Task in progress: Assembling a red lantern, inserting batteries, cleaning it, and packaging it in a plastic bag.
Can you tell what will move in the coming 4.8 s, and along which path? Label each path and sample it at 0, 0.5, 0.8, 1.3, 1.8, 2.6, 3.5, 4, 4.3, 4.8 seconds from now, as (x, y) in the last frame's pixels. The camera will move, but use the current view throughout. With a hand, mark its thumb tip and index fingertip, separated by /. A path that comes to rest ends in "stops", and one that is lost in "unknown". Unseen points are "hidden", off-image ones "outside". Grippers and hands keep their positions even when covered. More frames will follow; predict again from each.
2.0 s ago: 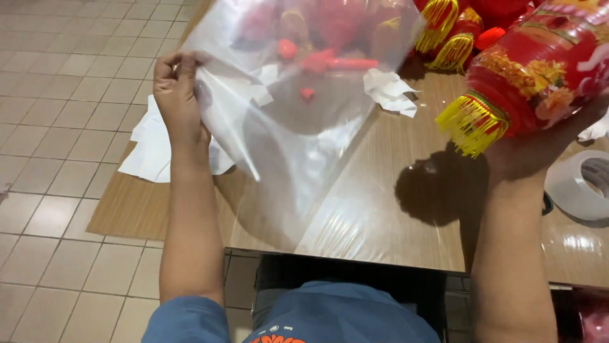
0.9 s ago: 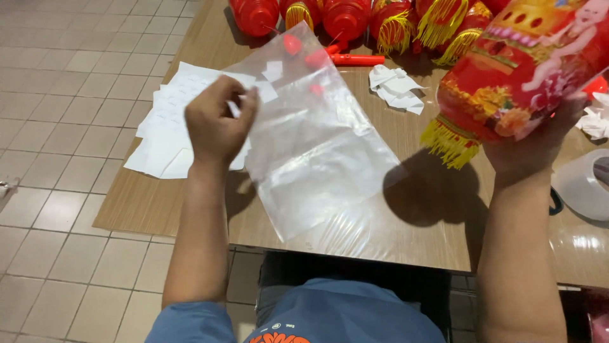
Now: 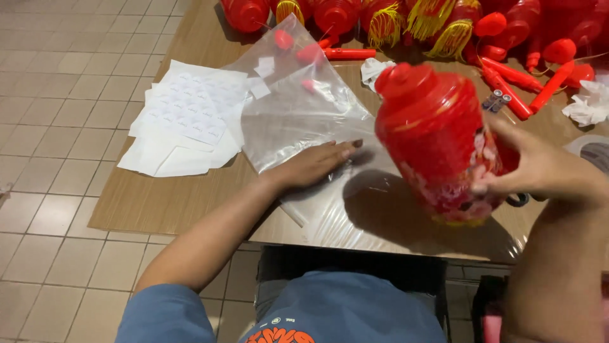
clear plastic bag: (304, 124) (315, 118) (315, 123) (311, 130) (309, 129) (302, 116) (361, 127) (376, 141) (376, 144) (370, 133)
red lantern with yellow tassel: (442, 143) (402, 207) (403, 193) (389, 185) (391, 184) (341, 154) (344, 99) (352, 108) (354, 112) (351, 105)
left hand: (348, 151)/(363, 142) (346, 128)/(363, 118) (345, 126)/(365, 115) (387, 135)/(398, 116) (388, 148)/(389, 122) (404, 161)/(409, 150) (473, 221)/(487, 210) (400, 141)/(419, 127) (398, 177)/(412, 140) (382, 213)/(416, 190)
right hand: (470, 194)/(453, 115) (428, 251)/(399, 154) (421, 237)/(406, 139) (375, 203)/(386, 129) (406, 144)/(392, 137) (382, 213)/(388, 148) (394, 187)/(395, 147) (405, 183)/(406, 142) (403, 191)/(402, 140) (400, 180)/(403, 130)

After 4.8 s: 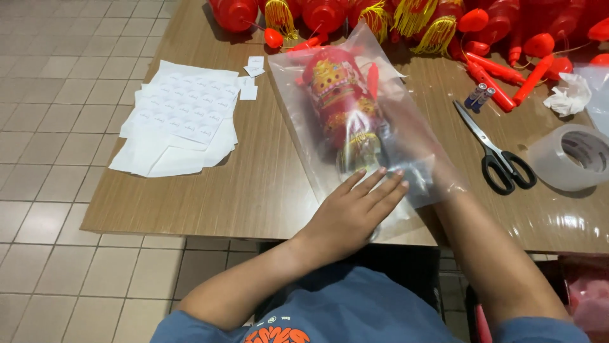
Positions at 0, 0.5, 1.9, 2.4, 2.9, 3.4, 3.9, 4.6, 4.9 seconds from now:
clear plastic bag: (362, 129) (349, 139) (390, 153) (389, 148) (372, 137) stops
red lantern with yellow tassel: (343, 103) (346, 116) (367, 119) (372, 116) (365, 108) stops
roll of clear tape: (571, 158) (571, 158) (571, 158) (571, 158) (571, 158) (582, 156) (575, 127) (418, 145) (414, 154)
left hand: (376, 207)/(408, 184) (386, 236)/(414, 216) (331, 228)/(355, 196) (340, 206)/(350, 205) (297, 170)/(301, 173) (280, 165)/(291, 159) (341, 109)/(348, 102) (402, 100)/(406, 95) (403, 108)/(408, 110)
right hand: (392, 175)/(394, 126) (401, 185)/(405, 147) (531, 216)/(522, 233) (447, 161)/(446, 171) (433, 160)/(430, 166) (564, 163)/(590, 149) (578, 125)/(576, 129) (412, 172)/(413, 157) (401, 183)/(404, 163)

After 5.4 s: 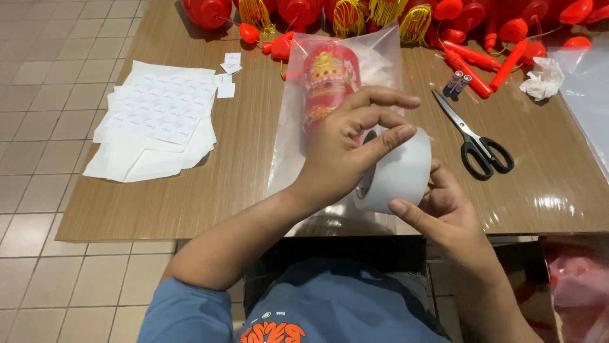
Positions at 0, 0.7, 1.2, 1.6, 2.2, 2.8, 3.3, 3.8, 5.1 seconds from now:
roll of clear tape: (394, 170) (367, 189) (362, 193) (360, 192) (361, 192) (359, 190) (361, 193) stops
black-handled scissors: (472, 137) (472, 137) (472, 137) (472, 137) (472, 137) (470, 137) (472, 142) (470, 163) (440, 157)
left hand: (409, 130)/(412, 132) (369, 163)/(371, 149) (365, 183)/(368, 178) (362, 192)/(369, 188) (368, 171)/(366, 152) (362, 185)/(359, 142) (358, 178)/(360, 146) (356, 181)/(359, 146) (360, 182)/(364, 152)
right hand: (395, 203)/(401, 164) (370, 213)/(368, 190) (370, 215)/(354, 191) (368, 212)/(353, 190) (366, 206)/(350, 194) (483, 168)/(491, 154) (482, 160)/(495, 153) (482, 202)/(484, 161) (459, 190)/(448, 157)

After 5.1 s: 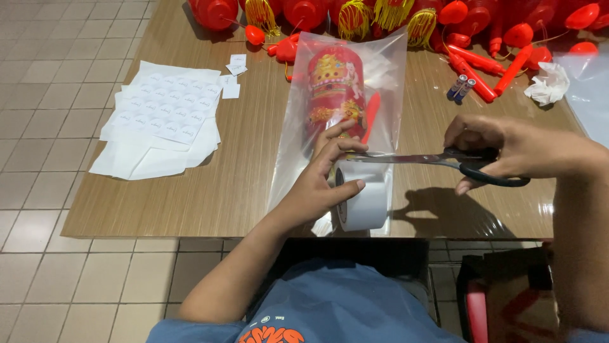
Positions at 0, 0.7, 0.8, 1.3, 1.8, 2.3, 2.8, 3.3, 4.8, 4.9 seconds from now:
black-handled scissors: (442, 160) (443, 160) (443, 160) (444, 160) (447, 162) (447, 161) (430, 163) (451, 148) (434, 167) (434, 168)
left hand: (361, 183)/(366, 153) (358, 174)/(339, 119) (356, 173)/(336, 117) (349, 167)/(331, 127) (346, 165)/(332, 129) (339, 163)/(329, 131) (340, 164)/(338, 138) (337, 160)/(332, 135) (340, 160)/(329, 129) (340, 162)/(331, 130)
right hand: (461, 193)/(451, 160) (459, 186)/(452, 159) (461, 184)/(453, 159) (457, 189)/(462, 161) (463, 196)/(462, 157) (457, 193)/(465, 157) (445, 203)/(446, 155) (453, 190)/(461, 140) (453, 202)/(449, 167) (451, 202)/(450, 168)

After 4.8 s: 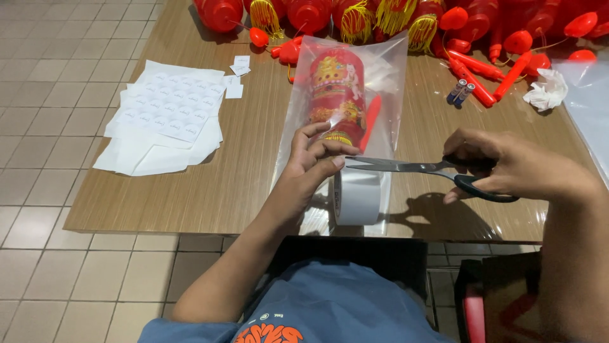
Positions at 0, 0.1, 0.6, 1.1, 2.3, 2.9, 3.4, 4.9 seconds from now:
roll of clear tape: (357, 192) (357, 192) (355, 193) (355, 189) (354, 186) (352, 187) (355, 183) (533, 146)
black-handled scissors: (433, 169) (433, 169) (434, 174) (425, 175) (473, 163) stops
left hand: (341, 159)/(331, 129) (341, 160)/(332, 130) (341, 163)/(330, 129) (345, 173)/(300, 113) (361, 202)/(301, 169) (360, 203)/(312, 176) (298, 196)/(272, 181) (279, 171)/(284, 149)
right hand: (451, 204)/(448, 169) (450, 203)/(449, 170) (447, 210)/(453, 176) (437, 216)/(440, 158) (483, 189)/(492, 170) (472, 189)/(485, 167) (354, 210)/(357, 195) (389, 180)/(380, 171)

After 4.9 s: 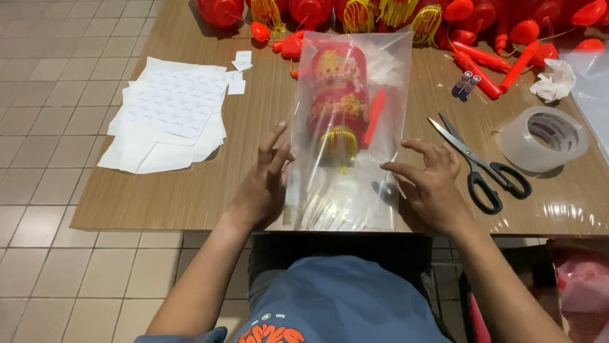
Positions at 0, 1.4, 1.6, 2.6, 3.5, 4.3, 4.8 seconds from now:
clear plastic bag: (347, 133) (343, 131) (343, 130) (356, 140) (364, 141) (357, 135) (354, 128)
red lantern with yellow tassel: (339, 97) (339, 97) (339, 97) (344, 109) (348, 109) (342, 106) (333, 99)
left hand: (284, 168)/(290, 146) (285, 170)/(277, 140) (284, 168)/(271, 137) (279, 180)/(278, 164) (281, 177)/(311, 152) (282, 176)/(306, 154) (278, 179)/(306, 163)
right hand: (395, 176)/(386, 167) (369, 182)/(364, 173) (369, 181)/(367, 176) (416, 189)/(409, 162) (425, 173)/(436, 183) (409, 138)/(406, 146) (423, 115)/(420, 125)

